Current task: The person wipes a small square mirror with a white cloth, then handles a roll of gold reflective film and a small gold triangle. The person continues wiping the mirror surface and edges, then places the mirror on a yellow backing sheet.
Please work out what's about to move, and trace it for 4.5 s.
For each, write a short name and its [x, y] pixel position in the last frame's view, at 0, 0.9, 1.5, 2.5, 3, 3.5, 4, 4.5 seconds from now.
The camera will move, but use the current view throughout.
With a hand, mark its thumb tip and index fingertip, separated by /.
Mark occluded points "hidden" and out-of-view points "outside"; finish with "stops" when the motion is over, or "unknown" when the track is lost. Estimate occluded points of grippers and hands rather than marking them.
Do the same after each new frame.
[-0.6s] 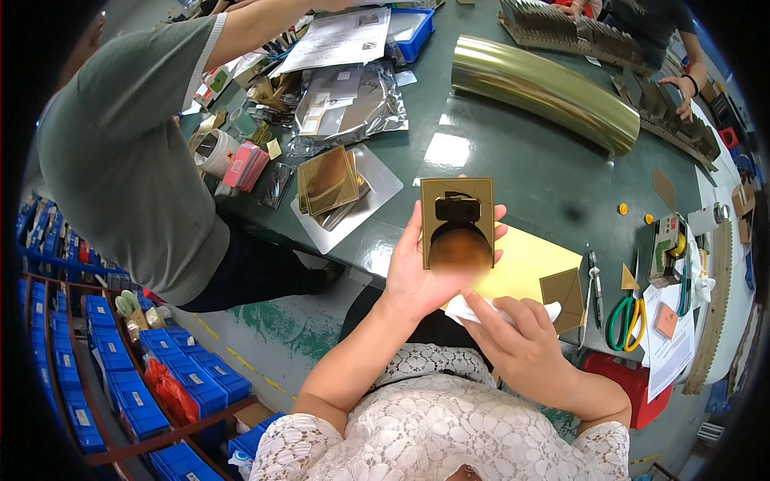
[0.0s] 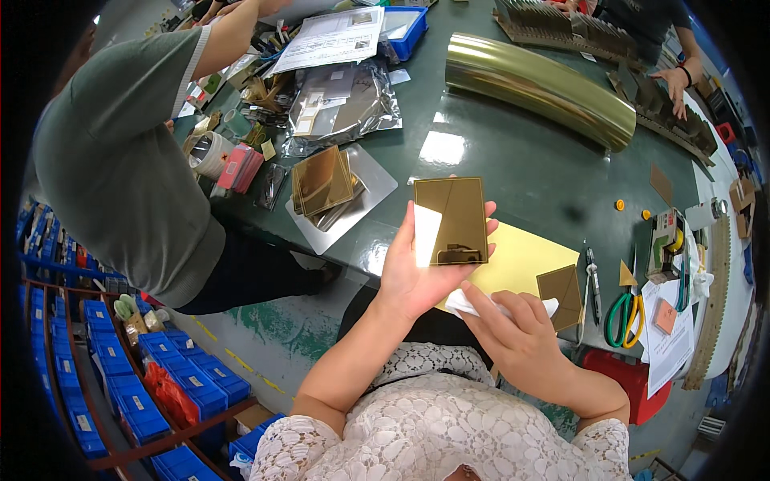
gold square mirror: [450, 221] [453, 225] [469, 239] [475, 254] [476, 250] [500, 273] [557, 291] [566, 262]
white cloth: [479, 305] [516, 261] [522, 253] [613, 218] [616, 294] [613, 304] stops
left hand: [409, 199]/[465, 186] [412, 203]/[469, 189] [429, 209]/[486, 203] [437, 221]/[497, 223] [438, 217]/[498, 218] [472, 239]/[510, 236] [515, 349]/[529, 232] [536, 308]/[555, 199]
right hand: [480, 333]/[473, 313] [516, 293]/[512, 264] [524, 289]/[517, 259] [612, 247]/[611, 213] [619, 283]/[617, 276] [489, 323]/[516, 229] [531, 351]/[597, 224] [573, 319]/[627, 242]

